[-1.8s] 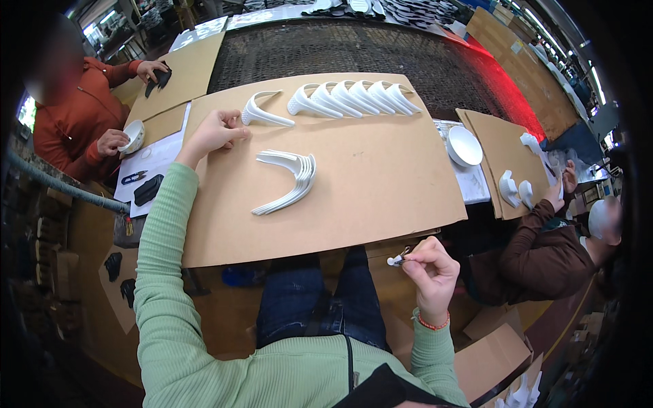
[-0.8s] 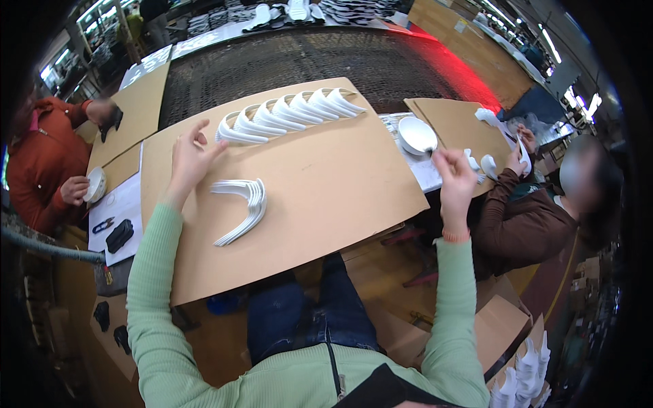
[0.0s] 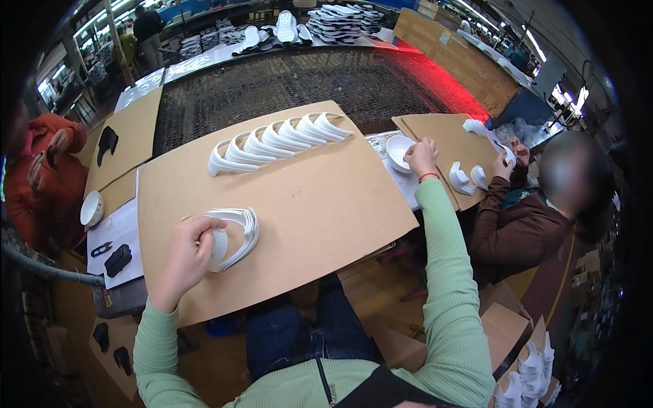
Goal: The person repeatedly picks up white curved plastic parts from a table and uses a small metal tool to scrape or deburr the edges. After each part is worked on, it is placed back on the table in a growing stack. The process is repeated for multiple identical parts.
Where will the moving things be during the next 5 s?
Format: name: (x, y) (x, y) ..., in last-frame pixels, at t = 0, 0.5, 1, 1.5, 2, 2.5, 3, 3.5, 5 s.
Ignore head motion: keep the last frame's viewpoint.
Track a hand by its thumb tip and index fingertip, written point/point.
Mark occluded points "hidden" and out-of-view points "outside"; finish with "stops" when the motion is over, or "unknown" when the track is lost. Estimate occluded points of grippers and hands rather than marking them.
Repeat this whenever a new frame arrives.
small binder clip tool with white pad: (407, 155) (410, 148) (407, 177) (352, 314) (347, 323) (344, 322) (340, 317) (338, 305) (371, 262)
white curved plastic heel part: (217, 243) (173, 241) (312, 289) (323, 307) (323, 310) (322, 309) (322, 312) (323, 317) (318, 308)
left hand: (210, 229)/(220, 224) (171, 264)/(154, 217) (308, 314)/(312, 271) (322, 329)/(324, 261) (322, 333)/(324, 265) (322, 339)/(320, 260) (321, 337)/(310, 256) (320, 343)/(312, 258) (307, 330)/(318, 299)
right hand: (408, 158)/(408, 157) (412, 147)/(413, 146) (416, 180)/(413, 175) (360, 318)/(360, 311) (353, 328)/(353, 326) (349, 323)/(348, 326) (349, 321)/(347, 321) (345, 311)/(349, 311) (372, 274)/(378, 262)

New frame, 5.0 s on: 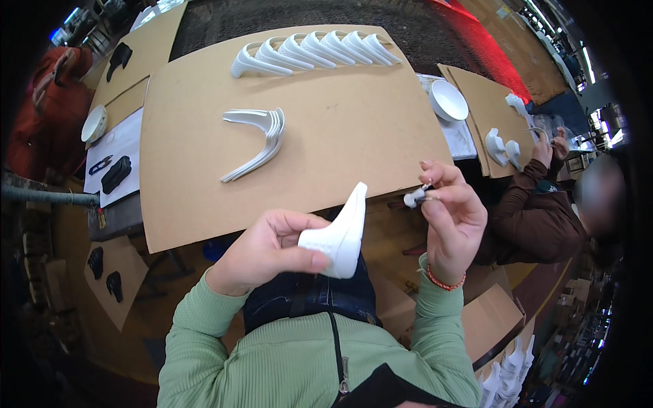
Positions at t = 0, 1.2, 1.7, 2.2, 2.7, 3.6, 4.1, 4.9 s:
small binder clip tool with white pad: (417, 196) (361, 223) (357, 236) (354, 253) (353, 270) (347, 239) (337, 276) (355, 236)
white curved plastic heel part: (339, 241) (337, 222) (332, 216) (326, 206) (321, 199) (322, 203) (227, 120) (193, 92)
left hand: (326, 266)/(343, 230) (337, 242)/(352, 248) (332, 229)/(350, 241) (326, 221)/(343, 229) (324, 213)/(340, 224) (302, 222)/(333, 227) (205, 137)/(228, 118) (190, 112)/(186, 91)
right hand: (415, 210)/(426, 198) (370, 232)/(375, 224) (370, 243)/(375, 234) (370, 259)/(372, 251) (368, 277)/(368, 269) (355, 242)/(364, 239) (348, 276)/(350, 274) (363, 236)/(369, 233)

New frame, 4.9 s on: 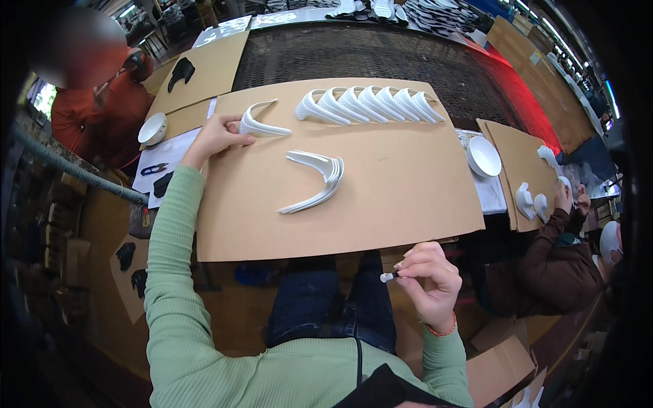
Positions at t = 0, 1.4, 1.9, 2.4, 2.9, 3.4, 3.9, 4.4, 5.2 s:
small binder clip tool with white pad: (391, 275) (487, 161) (482, 161) (496, 157) (472, 217) (406, 300) (402, 301) (400, 297) (404, 276)
white curved plastic heel part: (257, 124) (296, 115) stops
white curved plastic heel part: hidden (289, 193) (214, 173) (288, 208) (386, 267) (385, 279) (383, 279) (383, 279) (383, 290)
left hand: (252, 142)/(249, 121) (291, 174)/(300, 174) (210, 192)/(196, 154) (281, 232)/(283, 189) (381, 293)/(395, 226) (382, 306)/(398, 237) (380, 304)/(397, 235) (378, 307)/(395, 224) (376, 319)/(396, 232)
right hand: (397, 276)/(403, 273) (486, 164)/(487, 161) (484, 163)/(484, 161) (497, 155)/(497, 156) (475, 227)/(478, 218) (407, 309)/(415, 301) (405, 306)/(410, 307) (403, 303)/(406, 303) (408, 284)/(412, 283)

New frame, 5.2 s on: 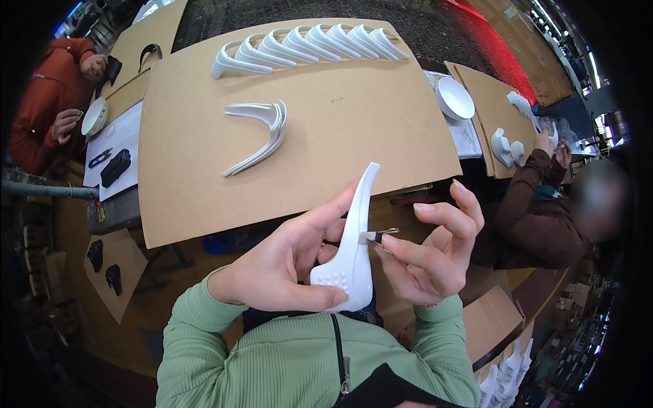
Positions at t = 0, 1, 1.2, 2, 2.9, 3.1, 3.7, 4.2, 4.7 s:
small binder clip tool with white pad: (373, 237) (391, 193) (404, 194) (364, 218) (362, 228) (361, 232) (355, 254) (350, 271) (389, 244)
white curved plastic heel part: (349, 257) (345, 276) (341, 271) (339, 223) (340, 216) (339, 214) (333, 203) (325, 195) (335, 201)
left hand: (343, 295)/(358, 184) (325, 320)/(361, 215) (321, 303)/(357, 225) (336, 243)/(349, 239) (337, 231)/(351, 240) (335, 228)/(350, 237) (332, 221)/(345, 223) (324, 212)/(338, 213) (319, 219)/(339, 219)
right hand: (380, 246)/(384, 247) (396, 206)/(405, 200) (411, 201)/(415, 197) (371, 227)/(378, 212) (371, 239)/(377, 227) (371, 243)/(376, 229) (368, 263)/(372, 251) (364, 280)/(363, 271) (396, 249)/(403, 236)

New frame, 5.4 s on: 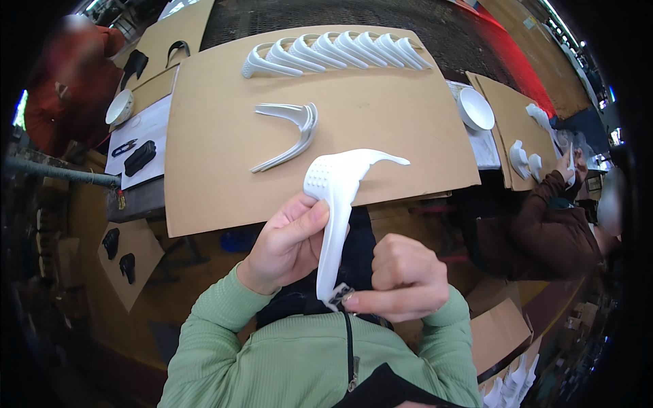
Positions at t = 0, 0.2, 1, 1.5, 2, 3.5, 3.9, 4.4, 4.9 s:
small binder clip tool with white pad: (340, 297) (342, 294) (387, 217) (394, 217) (428, 185) (472, 112) (489, 109) (407, 248) (384, 265)
white curved plastic heel part: (338, 184) (286, 155) (200, 92) (241, 79) (247, 73) stops
white curved plastic heel part: hidden hidden hidden hidden hidden (183, 120) (285, 165) (368, 240) (360, 246)
left hand: (317, 202)/(339, 206) (266, 177)/(284, 164) (193, 109)/(188, 96) (235, 91)/(230, 74) (268, 97)/(255, 68) (177, 141)/(165, 102) (279, 205)/(280, 152) (369, 273)/(379, 193) (362, 275)/(375, 197)
right hand: (360, 297)/(352, 300) (359, 294)/(353, 292) (392, 221)/(394, 214) (401, 221)/(406, 216) (434, 192)/(440, 186) (472, 116)/(471, 114) (495, 109)/(494, 107) (407, 262)/(418, 246) (389, 274)/(393, 268)

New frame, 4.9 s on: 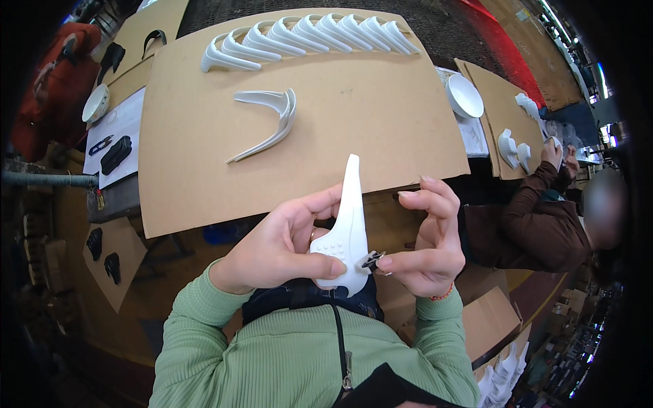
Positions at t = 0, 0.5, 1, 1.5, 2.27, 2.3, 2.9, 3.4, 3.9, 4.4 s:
small binder clip tool with white pad: (370, 262) (368, 261) (369, 253) (373, 237) (397, 201) (398, 200) (418, 219) (374, 215) (369, 222) (368, 229)
white curved plastic heel part: (344, 243) (345, 240) (346, 242) (348, 251) (353, 274) (353, 274) (347, 233) (346, 224) (345, 217) (346, 213)
left hand: (347, 276)/(359, 188) (346, 283)/(356, 186) (343, 286)/(350, 180) (343, 288)/(357, 182) (338, 311)/(370, 202) (338, 310)/(370, 203) (334, 253)/(354, 236) (345, 244)/(360, 233) (343, 236)/(359, 238) (343, 229)/(359, 237)
right hand: (375, 271)/(380, 266) (373, 263)/(376, 267) (373, 259)/(378, 259) (378, 246)/(384, 244) (395, 215)/(405, 213) (396, 214)/(406, 212) (414, 228)/(428, 216) (381, 223)/(389, 214) (377, 230)/(384, 221) (379, 238)/(385, 230)

